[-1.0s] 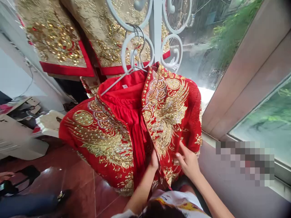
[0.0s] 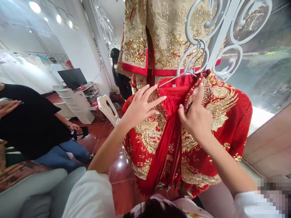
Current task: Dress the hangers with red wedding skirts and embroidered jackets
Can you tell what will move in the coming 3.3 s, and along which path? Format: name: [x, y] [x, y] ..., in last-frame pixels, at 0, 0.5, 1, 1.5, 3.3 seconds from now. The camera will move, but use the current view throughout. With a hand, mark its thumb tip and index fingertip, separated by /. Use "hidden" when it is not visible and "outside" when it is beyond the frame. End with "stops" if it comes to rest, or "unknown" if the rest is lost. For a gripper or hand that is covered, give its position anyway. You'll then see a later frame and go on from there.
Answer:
red embroidered jacket: [182, 130] [186, 136] [184, 131] [185, 131] [181, 120]
left hand: [157, 110]/[165, 97] [193, 68]/[191, 65] [127, 100]/[127, 94] [126, 109]/[126, 117] [140, 171]/[137, 170]
right hand: [182, 106]/[197, 86] [198, 102]/[201, 79] [194, 99]/[208, 81] [169, 85]/[174, 91] [199, 180]/[203, 184]

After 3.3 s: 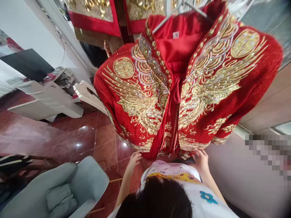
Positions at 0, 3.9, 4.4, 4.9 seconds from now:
red embroidered jacket: [175, 94] [164, 99] stops
left hand: [140, 152]/[138, 152] [170, 143]/[171, 141] [174, 140]/[168, 134] [174, 142]/[166, 135]
right hand: [196, 148]/[200, 149] [180, 141]/[183, 136] stops

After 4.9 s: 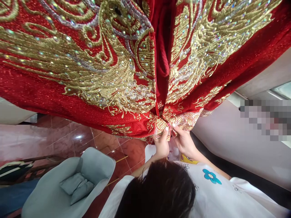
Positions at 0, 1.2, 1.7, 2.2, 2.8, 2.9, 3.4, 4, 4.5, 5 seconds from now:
left hand: [167, 127]/[157, 120] [166, 129]/[160, 123] [159, 129]/[157, 130] [157, 133]/[156, 135] [163, 133]/[161, 135] [163, 132]/[161, 133] [157, 130]/[159, 133] [162, 129]/[161, 131] [163, 128]/[158, 123] [162, 127]/[161, 125]
right hand: [172, 125]/[176, 120] [171, 129]/[175, 124] [174, 139]/[174, 140] [176, 137]/[179, 133] [179, 130]/[179, 129] [178, 129]/[179, 126] [176, 125]/[179, 124] [174, 128]/[177, 126] [168, 133]/[170, 124] [168, 131]/[169, 125]

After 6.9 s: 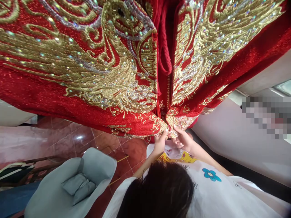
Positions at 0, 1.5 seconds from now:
right hand: [174, 127]/[172, 137] [169, 132]/[169, 135]

